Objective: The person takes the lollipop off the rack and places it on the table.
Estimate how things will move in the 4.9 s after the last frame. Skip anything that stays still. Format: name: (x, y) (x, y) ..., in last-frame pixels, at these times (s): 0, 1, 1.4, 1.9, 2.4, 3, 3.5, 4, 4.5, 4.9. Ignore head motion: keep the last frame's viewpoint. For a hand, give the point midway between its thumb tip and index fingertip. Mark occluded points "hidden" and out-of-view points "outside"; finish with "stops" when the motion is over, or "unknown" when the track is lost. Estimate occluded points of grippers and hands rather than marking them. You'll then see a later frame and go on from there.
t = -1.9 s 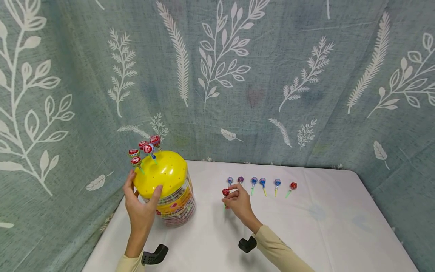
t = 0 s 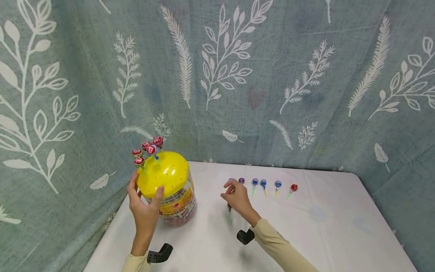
blue and red lollipop: (152, 151) (152, 151) (152, 151) (152, 151) (156, 146) (178, 149) (198, 154) (213, 163) (221, 172) (228, 179)
right hand: (215, 190) (184, 166) (165, 157) (147, 153) (147, 147) (169, 152) (189, 157) (204, 166) (213, 176) (220, 182)

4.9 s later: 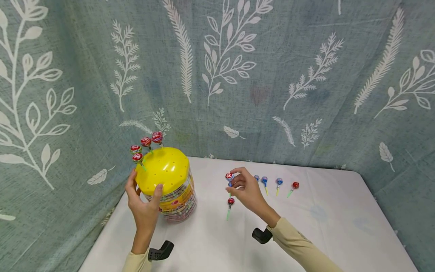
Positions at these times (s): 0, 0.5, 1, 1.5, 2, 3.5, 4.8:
blue and red lollipop: (230, 179) (235, 188) (241, 201) (242, 206) (242, 212) stops
right hand: (220, 180) (226, 190) (231, 202) (232, 207) (232, 199) (190, 160) (148, 141)

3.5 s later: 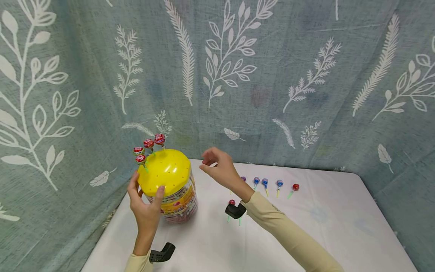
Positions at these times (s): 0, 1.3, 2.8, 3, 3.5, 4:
pink lollipop with yellow stick: (160, 140) (159, 140) (192, 140) (200, 143) (214, 154) (224, 165)
right hand: (193, 162) (151, 143) (183, 142) (191, 143) (206, 155) (215, 166)

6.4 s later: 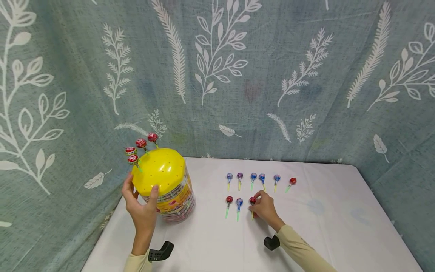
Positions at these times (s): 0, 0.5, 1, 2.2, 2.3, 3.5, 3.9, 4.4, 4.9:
pink lollipop with yellow stick: (253, 202) (249, 204) (251, 217) stops
right hand: (243, 202) (245, 201) (243, 191) (210, 156) (206, 153) (157, 140) (148, 140) (145, 139) (145, 134)

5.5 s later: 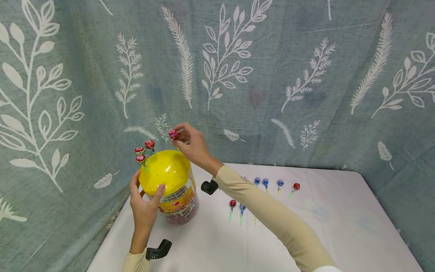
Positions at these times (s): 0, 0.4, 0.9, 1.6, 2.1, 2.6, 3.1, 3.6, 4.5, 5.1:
red lollipop with yellow stick: (174, 135) (186, 139) (198, 149) (218, 160) (230, 166) (242, 172) (252, 182) (259, 191) (267, 208) (266, 207)
right hand: (165, 136) (177, 141) (190, 150) (210, 162) (222, 167) (234, 174) (244, 183) (252, 192) (261, 209) (259, 203)

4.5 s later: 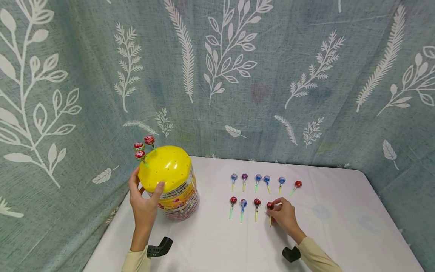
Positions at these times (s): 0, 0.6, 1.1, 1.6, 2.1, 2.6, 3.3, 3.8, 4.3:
right hand: (262, 207) (260, 201) (246, 187) (224, 169) (203, 154) (185, 145) (151, 141) (144, 140) (143, 138)

